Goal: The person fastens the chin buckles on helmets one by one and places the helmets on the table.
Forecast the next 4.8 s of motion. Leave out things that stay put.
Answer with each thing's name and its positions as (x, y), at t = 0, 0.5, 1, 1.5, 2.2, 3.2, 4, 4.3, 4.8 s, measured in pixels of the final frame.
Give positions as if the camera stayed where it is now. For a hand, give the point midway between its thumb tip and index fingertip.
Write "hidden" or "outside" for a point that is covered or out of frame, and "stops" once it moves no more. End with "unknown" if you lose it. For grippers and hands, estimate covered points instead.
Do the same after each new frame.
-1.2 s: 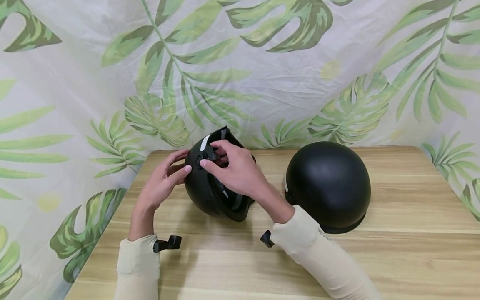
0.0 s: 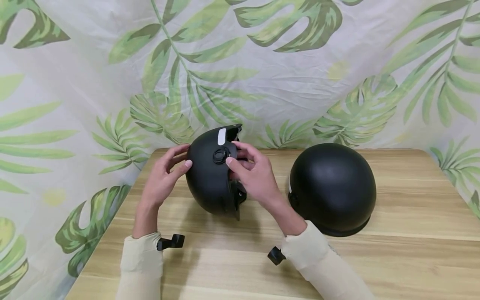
black helmet: (215, 172) (222, 171) (223, 171) (222, 172) (226, 172) (234, 171) (232, 173) (228, 174) (232, 177)
left hand: (183, 153) (188, 154) (189, 155) (186, 154) (190, 152) (198, 155) (197, 157) (195, 156) (199, 158)
right hand: (221, 151) (233, 151) (236, 151) (240, 152) (249, 155) (261, 153) (253, 161) (250, 165) (248, 166)

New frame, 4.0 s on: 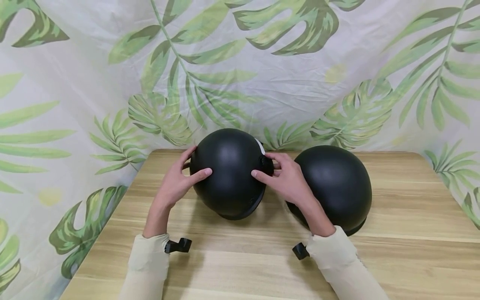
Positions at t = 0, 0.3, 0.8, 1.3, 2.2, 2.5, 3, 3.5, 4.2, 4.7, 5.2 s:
black helmet: (229, 173) (226, 175) (230, 178) (232, 180) (228, 186) (228, 186) (226, 187) stops
left hand: (195, 157) (193, 157) (197, 159) (201, 162) (204, 165) (205, 166) (202, 167) (194, 168) (194, 170) (199, 160) (247, 154)
right hand: (251, 162) (247, 166) (246, 167) (247, 168) (245, 177) (245, 177) (242, 179) (240, 174) (241, 173) (260, 166) (316, 167)

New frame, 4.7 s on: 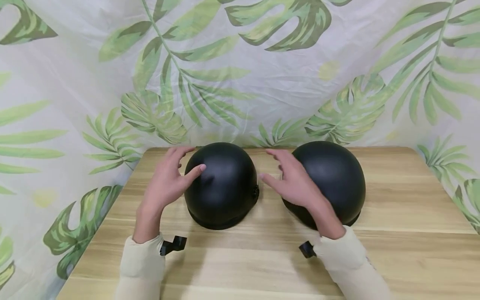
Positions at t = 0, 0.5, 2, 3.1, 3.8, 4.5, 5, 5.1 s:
left hand: (193, 158) (241, 151) (288, 171) unknown
right hand: (255, 163) (310, 164) (331, 163) (335, 164) (333, 165) (334, 161) stops

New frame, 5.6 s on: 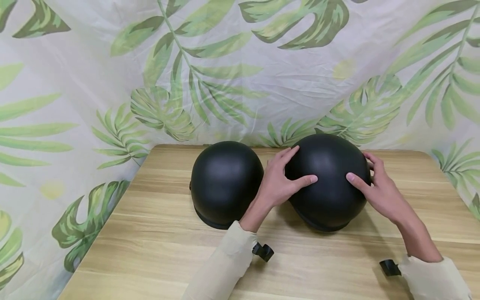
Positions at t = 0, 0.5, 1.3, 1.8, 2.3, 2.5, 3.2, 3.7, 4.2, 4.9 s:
black helmet: (328, 182) (328, 181) (325, 177) (323, 175) (321, 173) (320, 172) (322, 170) stops
left hand: (297, 161) (296, 160) (291, 156) (291, 154) (289, 148) (286, 147) (291, 149) (295, 149) (299, 151) (306, 153)

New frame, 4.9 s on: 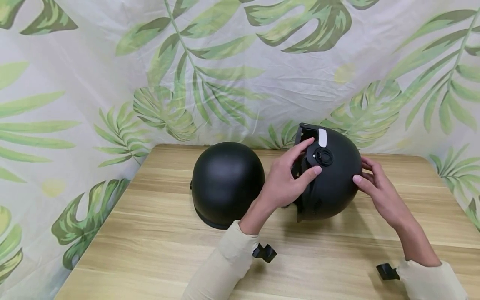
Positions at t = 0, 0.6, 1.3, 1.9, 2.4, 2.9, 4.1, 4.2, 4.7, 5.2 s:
black helmet: (325, 172) (315, 175) (318, 177) (328, 175) (337, 175) (342, 178) stops
left hand: (308, 154) (318, 168) (306, 162) (285, 160) (290, 161) (292, 160) (290, 161) (290, 160) (293, 162) (284, 161)
right hand: (346, 166) (340, 167) (345, 165) (356, 162) (368, 164) (368, 168) (377, 176) (377, 177) (380, 175) (372, 169)

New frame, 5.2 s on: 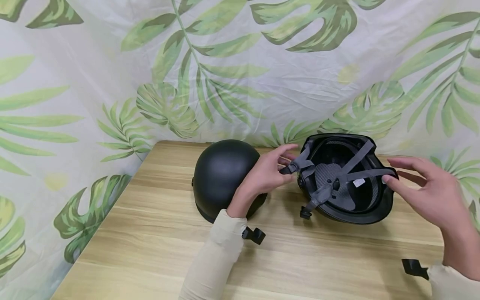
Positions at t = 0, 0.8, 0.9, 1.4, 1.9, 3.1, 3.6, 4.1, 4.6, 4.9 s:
left hand: (286, 160) (281, 148) (282, 147) (289, 149) (299, 165) (297, 164) (299, 166) (299, 165) (301, 160) (312, 156)
right hand: (375, 169) (305, 203) (304, 203) (302, 200) (312, 195) (305, 194) (309, 195) (316, 192) (345, 171) (353, 165)

